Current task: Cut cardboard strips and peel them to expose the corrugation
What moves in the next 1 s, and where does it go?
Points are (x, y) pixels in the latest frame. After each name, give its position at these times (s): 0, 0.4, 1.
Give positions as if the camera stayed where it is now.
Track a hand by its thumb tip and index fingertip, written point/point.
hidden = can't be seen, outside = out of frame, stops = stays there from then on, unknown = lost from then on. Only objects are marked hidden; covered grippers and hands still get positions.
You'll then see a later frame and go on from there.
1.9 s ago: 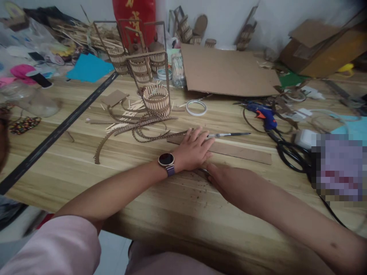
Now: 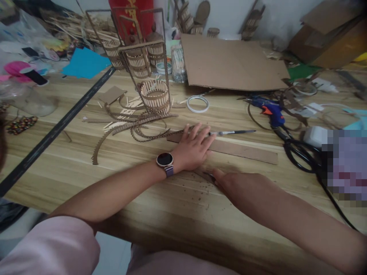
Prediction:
small metal blade tool: (210, 176) (215, 179) (222, 184)
right hand: (230, 185)/(218, 185) (231, 186)/(219, 186) (241, 193)/(224, 187)

